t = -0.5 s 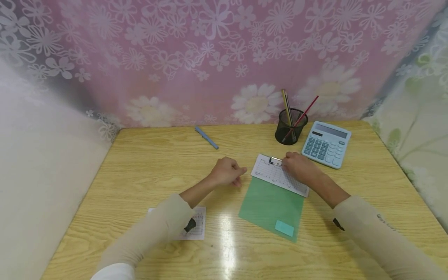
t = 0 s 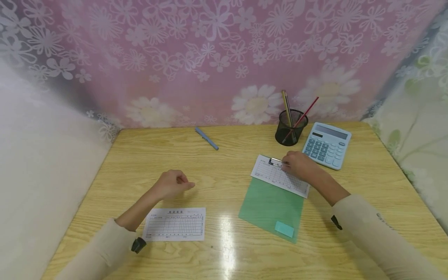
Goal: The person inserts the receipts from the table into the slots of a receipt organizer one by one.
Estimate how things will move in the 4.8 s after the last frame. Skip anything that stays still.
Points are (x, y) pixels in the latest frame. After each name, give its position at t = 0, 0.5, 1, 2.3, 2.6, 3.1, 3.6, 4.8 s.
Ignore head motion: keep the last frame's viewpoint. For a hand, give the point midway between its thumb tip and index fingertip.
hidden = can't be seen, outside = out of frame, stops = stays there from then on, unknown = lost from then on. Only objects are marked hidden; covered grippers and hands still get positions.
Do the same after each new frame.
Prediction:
white paper receipt: (175, 224) (175, 224) (176, 225) (178, 209) (181, 205) (199, 184) (247, 182) (282, 182)
left hand: (195, 184) (161, 206) (161, 221) (162, 211) (164, 207) (180, 184) (226, 179) (262, 177)

